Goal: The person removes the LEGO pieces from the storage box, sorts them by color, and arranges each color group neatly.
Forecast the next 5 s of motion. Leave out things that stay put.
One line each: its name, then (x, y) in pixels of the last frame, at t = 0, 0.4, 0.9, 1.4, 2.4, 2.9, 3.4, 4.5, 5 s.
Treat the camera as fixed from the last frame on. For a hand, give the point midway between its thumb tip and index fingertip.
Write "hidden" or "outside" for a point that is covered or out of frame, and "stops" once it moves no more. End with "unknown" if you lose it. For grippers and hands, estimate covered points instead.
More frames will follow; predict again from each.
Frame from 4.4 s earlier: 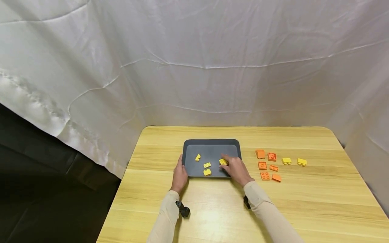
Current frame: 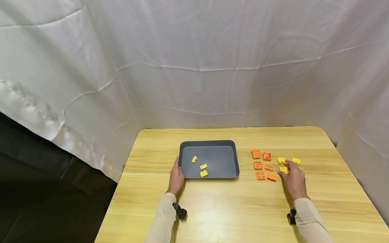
right hand: (283, 166) (283, 166) (284, 166) (283, 167) (277, 162) (265, 160) (254, 159) (226, 159) (213, 161)

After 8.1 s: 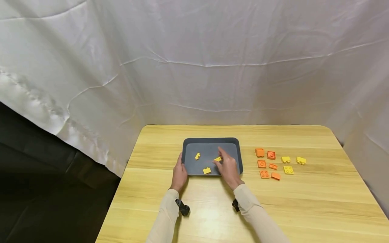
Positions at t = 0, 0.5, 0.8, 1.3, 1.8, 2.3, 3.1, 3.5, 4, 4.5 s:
yellow flat rectangular LEGO piece: (218, 159) (227, 160) (235, 161) (251, 160) (271, 161) (292, 163) (303, 170) stops
right hand: (217, 154) (226, 156) (233, 157) (249, 156) (270, 157) (292, 158) (303, 165) (303, 166) (303, 165) (301, 163)

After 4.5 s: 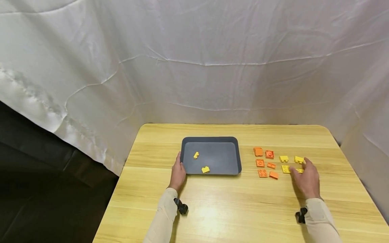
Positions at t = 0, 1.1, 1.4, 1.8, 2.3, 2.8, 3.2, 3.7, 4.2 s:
right hand: (299, 162) (281, 156) (273, 152) (261, 153) (249, 150) (240, 149) (232, 149) (224, 150) (215, 150)

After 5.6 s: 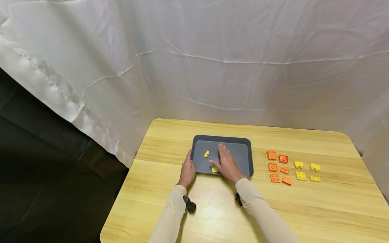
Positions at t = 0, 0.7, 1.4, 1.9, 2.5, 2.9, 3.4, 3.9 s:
small narrow yellow LEGO piece: (207, 154) (207, 154) (206, 155) (208, 153) (214, 150) (217, 149) (226, 150) (235, 150)
right hand: (216, 153) (207, 153) (206, 152) (208, 151) (213, 148) (217, 147) (225, 147) (235, 147)

